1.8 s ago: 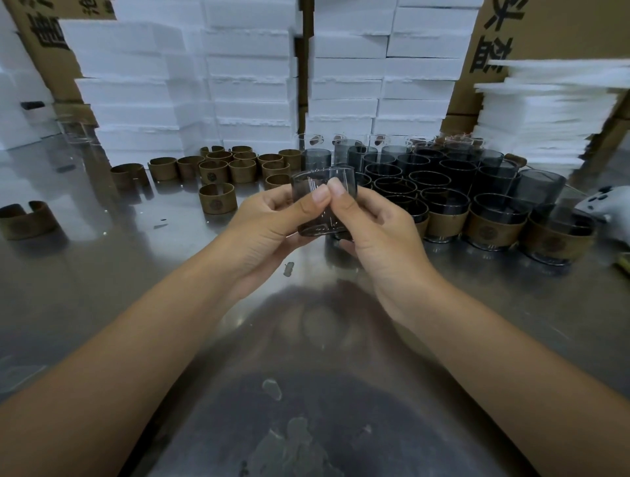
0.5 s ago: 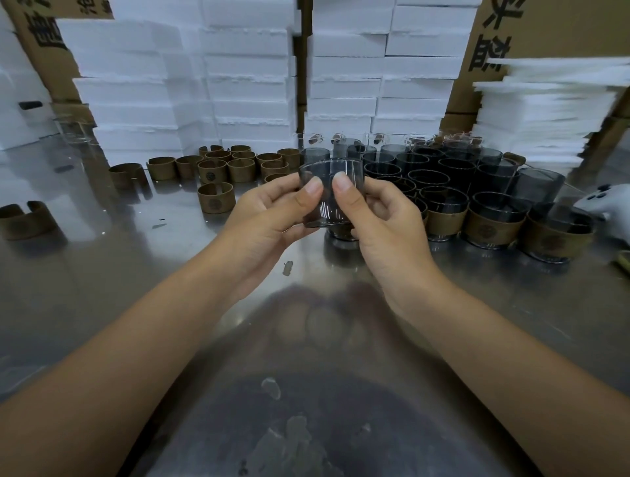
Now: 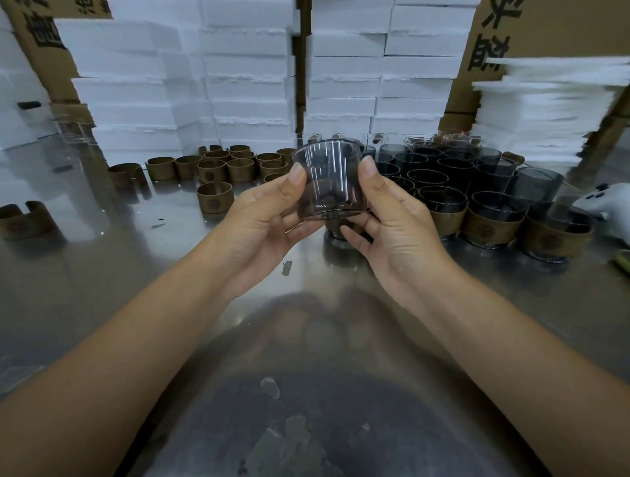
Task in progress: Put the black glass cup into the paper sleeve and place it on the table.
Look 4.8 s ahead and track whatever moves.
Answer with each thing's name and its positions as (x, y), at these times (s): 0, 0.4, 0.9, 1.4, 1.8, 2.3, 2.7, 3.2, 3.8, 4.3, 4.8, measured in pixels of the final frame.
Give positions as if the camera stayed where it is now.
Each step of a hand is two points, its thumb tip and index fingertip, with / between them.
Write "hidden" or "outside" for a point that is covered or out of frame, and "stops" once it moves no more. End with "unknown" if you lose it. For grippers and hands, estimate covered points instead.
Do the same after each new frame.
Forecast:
black glass cup: (331, 179) (328, 181) (332, 197) (334, 194) (333, 181) (335, 185) (332, 178) (331, 179) (341, 199) (320, 183) (325, 196)
left hand: (308, 170)/(336, 172) (305, 174)/(336, 173) (319, 186)/(340, 193) (316, 189)/(341, 192) (308, 172)/(343, 181) (326, 178)/(334, 179) (313, 178)/(332, 173) (307, 171)/(326, 175) (344, 209)/(329, 174) (314, 185)/(323, 190) (242, 193)/(228, 166)
right hand: (361, 166)/(336, 170) (353, 167)/(319, 192) (339, 182)/(315, 194) (351, 178)/(328, 187) (363, 170)/(329, 184) (342, 178)/(323, 183) (355, 170)/(330, 167) (357, 162)/(327, 172) (365, 169)/(328, 205) (319, 194)/(322, 201) (332, 198)/(327, 215)

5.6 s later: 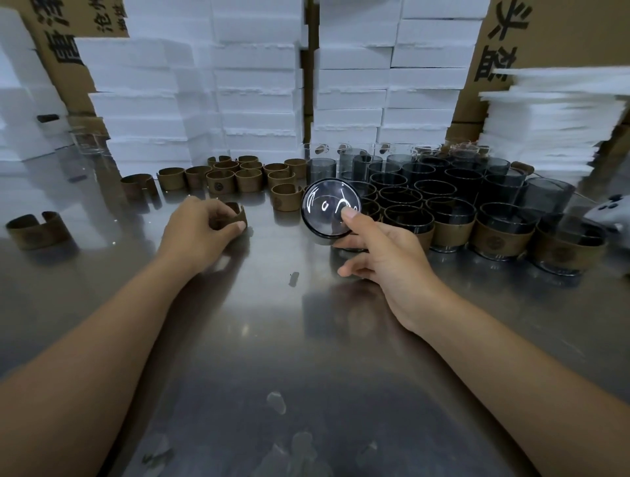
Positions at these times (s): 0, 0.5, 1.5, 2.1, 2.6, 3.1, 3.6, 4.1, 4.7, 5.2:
black glass cup: (331, 208) (333, 212) (340, 230) (341, 231) (346, 222) (351, 216) (346, 217) (343, 208) stops
brown paper sleeve: (229, 217) (302, 182) (337, 193) (343, 197) (350, 195) (356, 191) (348, 197) (344, 198) (348, 207) (346, 210)
left hand: (242, 221)/(238, 217) (287, 176)/(287, 188) (346, 208)/(321, 158) (350, 206)/(345, 159) (342, 214)/(347, 176) (344, 208)/(362, 199) (326, 197)/(347, 203) (326, 198)/(348, 201) (330, 211)/(331, 207) (326, 213)/(333, 213)
right hand: (335, 210)/(329, 231) (338, 209)/(334, 234) (360, 187)/(333, 204) (368, 178)/(321, 198) (366, 189)/(340, 193) (375, 183)/(346, 191) (369, 186)/(344, 197) (377, 175)/(329, 199) (371, 190)/(336, 205) (368, 197)/(331, 212)

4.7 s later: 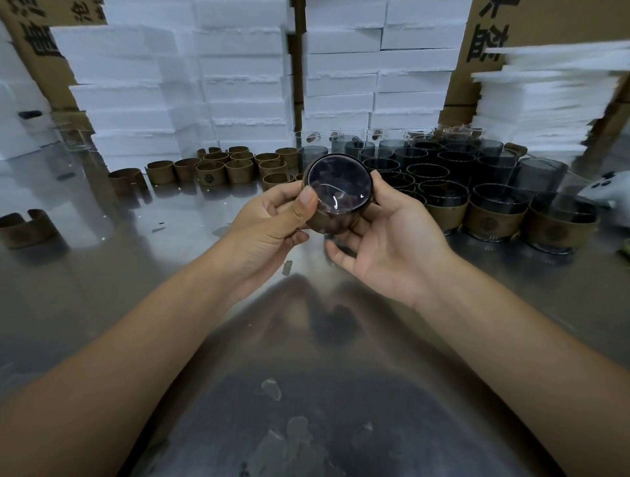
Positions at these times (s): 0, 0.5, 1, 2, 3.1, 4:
black glass cup: (337, 193) (335, 195) (349, 198) (344, 203) (444, 208) (431, 221)
brown paper sleeve: (337, 190) (335, 194) (337, 189) (349, 204) (439, 222) (423, 231)
left hand: (318, 194)/(321, 192) (315, 198)/(323, 198) (344, 225)/(318, 179) (328, 209)/(338, 195) (291, 203)/(298, 200) (294, 210)/(302, 205)
right hand: (361, 174)/(327, 190) (359, 181)/(322, 199) (365, 167)/(329, 183) (323, 190)/(357, 165) (419, 198)/(449, 187) (410, 198)/(434, 176)

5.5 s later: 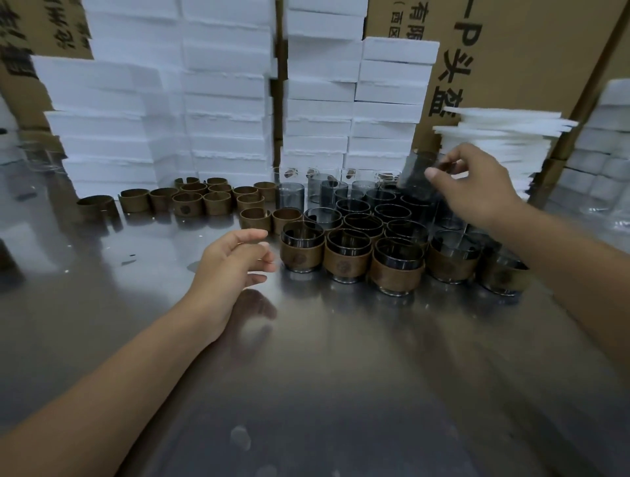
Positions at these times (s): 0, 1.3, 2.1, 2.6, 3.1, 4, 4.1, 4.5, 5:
black glass cup: (421, 176) (309, 257) (314, 254) (305, 258) (303, 265) (312, 253) (308, 257) (304, 264) (314, 257)
left hand: (264, 243)/(269, 233) (287, 236)/(288, 221) (296, 246)/(299, 212) (287, 239)/(298, 210) (306, 239)/(322, 218) (282, 232)/(288, 211) (286, 232)/(292, 211) (302, 240)/(320, 220) (279, 231)/(296, 220)
right hand: (426, 165)/(435, 164) (283, 262)/(332, 216) (291, 253)/(338, 211) (272, 276)/(300, 228) (268, 281)/(287, 239) (283, 266)/(310, 223) (275, 274)/(300, 226) (267, 279)/(289, 239) (284, 263)/(313, 227)

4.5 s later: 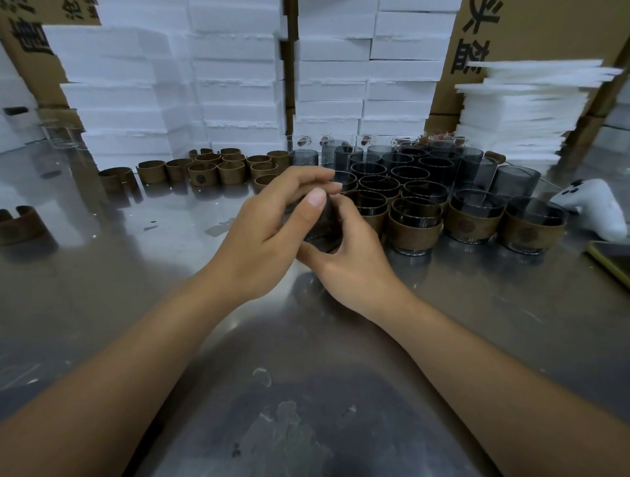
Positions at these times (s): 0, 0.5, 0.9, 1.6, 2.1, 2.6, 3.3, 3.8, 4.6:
black glass cup: (319, 219) (329, 214) (324, 213) (305, 210) (297, 201) (314, 201) (310, 201) (313, 200) (316, 197)
left hand: (316, 193)/(334, 174) (293, 185)/(310, 175) (310, 196)/(300, 175) (317, 210)/(309, 196) (312, 205)/(300, 186) (326, 216)/(317, 183) (326, 221)/(313, 183) (328, 224)/(311, 180) (325, 215)/(319, 181)
right hand: (283, 236)/(303, 197) (299, 221)/(328, 186) (295, 222)/(322, 186) (296, 242)/(318, 185) (330, 205)/(324, 193) (336, 193)/(308, 197) (338, 193)/(295, 222) (337, 196)/(315, 210) (343, 184)/(290, 191)

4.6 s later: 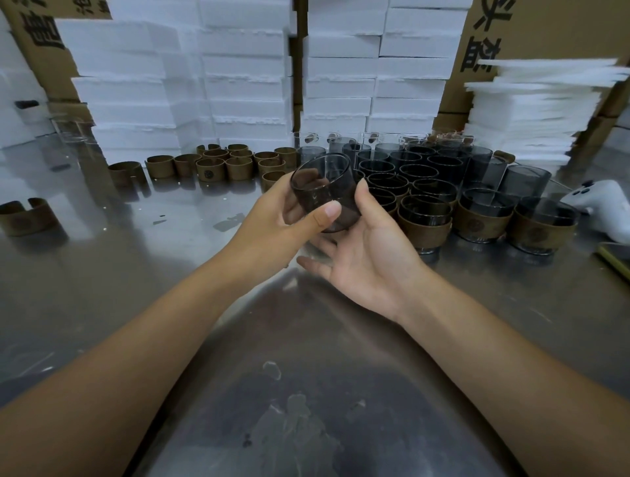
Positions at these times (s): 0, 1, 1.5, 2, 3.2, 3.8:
left hand: (335, 211)/(329, 177) (332, 222)/(322, 177) (342, 215)/(327, 179) (340, 217)/(327, 183) (316, 173)/(343, 197) (315, 164)/(344, 194)
right hand: (353, 180)/(300, 187) (348, 197)/(318, 218) (357, 185)/(308, 201) (353, 191)/(310, 220) (334, 178)/(311, 192) (339, 178)/(307, 203)

